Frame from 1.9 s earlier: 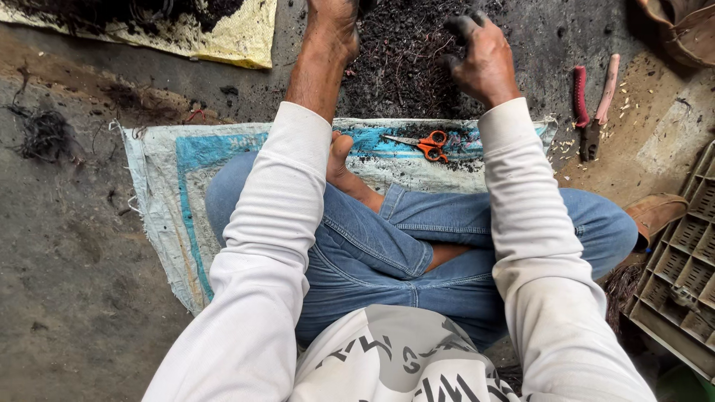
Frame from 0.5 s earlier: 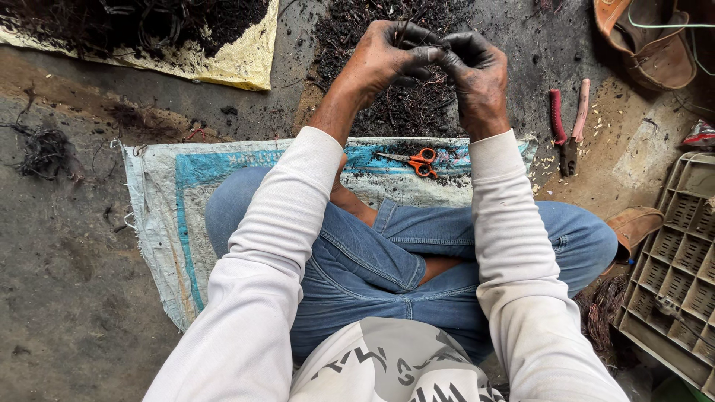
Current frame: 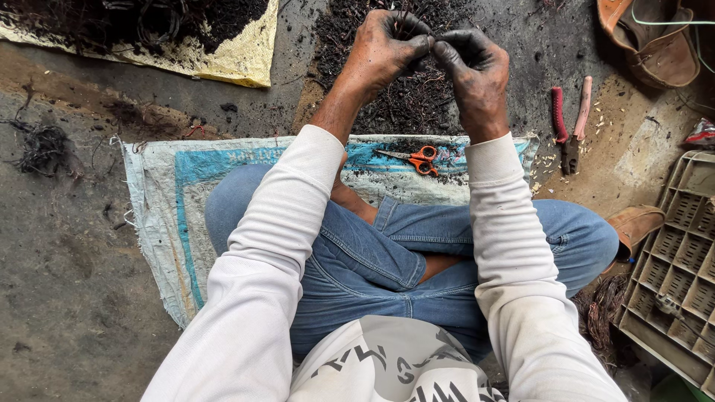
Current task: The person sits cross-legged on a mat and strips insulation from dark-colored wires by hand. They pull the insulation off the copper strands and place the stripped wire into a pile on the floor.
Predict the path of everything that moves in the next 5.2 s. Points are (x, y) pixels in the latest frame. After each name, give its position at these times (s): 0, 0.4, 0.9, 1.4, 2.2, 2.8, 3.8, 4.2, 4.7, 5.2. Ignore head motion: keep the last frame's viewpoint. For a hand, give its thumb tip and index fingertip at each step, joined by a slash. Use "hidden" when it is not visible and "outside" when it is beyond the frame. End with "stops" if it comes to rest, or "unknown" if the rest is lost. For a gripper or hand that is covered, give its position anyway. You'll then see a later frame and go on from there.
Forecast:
small bundle of thin copper wire strands: (402, 27) (394, 19) (396, 19) (392, 17) hidden hidden (433, 55) (436, 42) (435, 30) (444, 30)
left hand: (429, 41)/(428, 39) (425, 34)/(424, 35) (436, 40)/(427, 34) (430, 35)/(427, 30) (408, 10)/(403, 11) outside/(378, 13) outside/(453, 22) outside/(463, 6) (378, 12)/outside outside/(468, 1)
right hand: (437, 49)/(438, 41) (458, 34)/(457, 20) (439, 43)/(440, 30) (451, 34)/(449, 25) (457, 27)/(463, 25) (393, 87)/(408, 78) (486, 52)/(479, 41) (492, 47)/(485, 23) (448, 52)/(459, 10) (447, 56)/(454, 49)

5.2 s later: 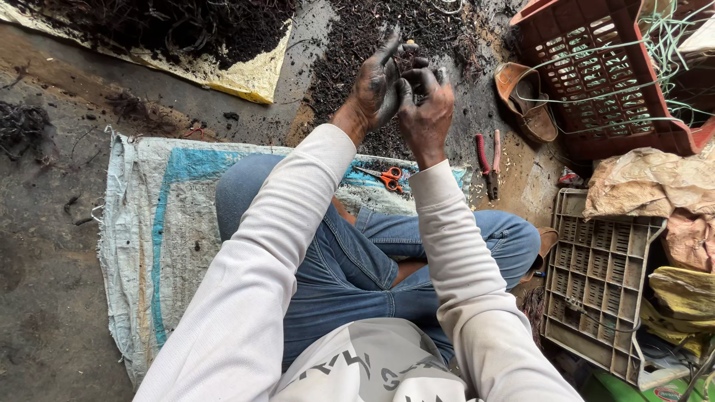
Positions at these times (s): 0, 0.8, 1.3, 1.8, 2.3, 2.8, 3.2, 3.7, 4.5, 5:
small bundle of thin copper wire strands: (400, 65) (410, 74) hidden hidden hidden (379, 69) (393, 71) (400, 79) (408, 85) (397, 84)
left hand: (387, 36)/(413, 50) (410, 56)/(409, 63) (413, 61)/(409, 60) (415, 66)/(409, 56) (393, 45)/(394, 48) (374, 46)/(385, 46) (379, 38)/(407, 42) (400, 51)/(411, 37) (406, 57)/(417, 45) (367, 33)/(407, 38)
right hand: (402, 80)/(404, 79) (427, 70)/(424, 69) (412, 85)/(414, 79) (421, 79)/(421, 73) (422, 90)/(422, 88) (536, 70)/(532, 65) (465, 82)/(462, 76) (414, 103)/(415, 90) (427, 97)/(438, 65) (390, 101)/(404, 52)

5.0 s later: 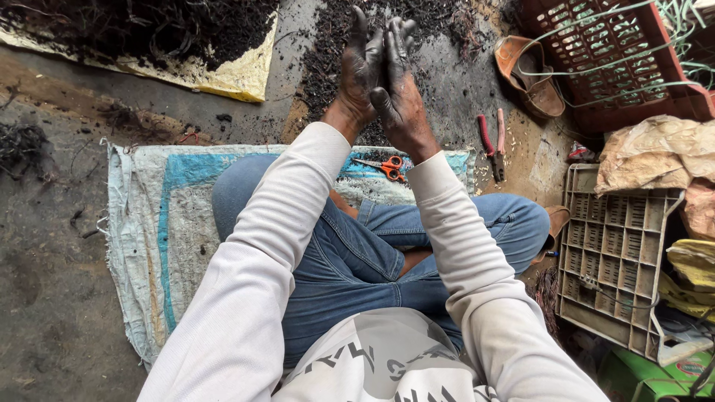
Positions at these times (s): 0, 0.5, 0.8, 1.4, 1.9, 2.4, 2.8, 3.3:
small bundle of thin copper wire strands: (389, 69) (381, 69) (377, 69) (421, 69) (452, 70) (421, 85) (417, 79) (413, 80)
left hand: (349, 20)/(396, 17) (357, 38)/(382, 60) (358, 31)/(377, 50) (325, 21)/(344, 19) (337, 21)/(355, 22) (405, 78)/(407, 69) (409, 85)/(407, 77) (392, 77)/(396, 76)
right hand: (379, 91)/(391, 34) (396, 75)/(372, 55) (406, 73)/(386, 55) (435, 66)/(433, 52) (461, 70)/(462, 57) (433, 81)/(430, 76) (415, 90)/(419, 74) (413, 93)/(418, 77)

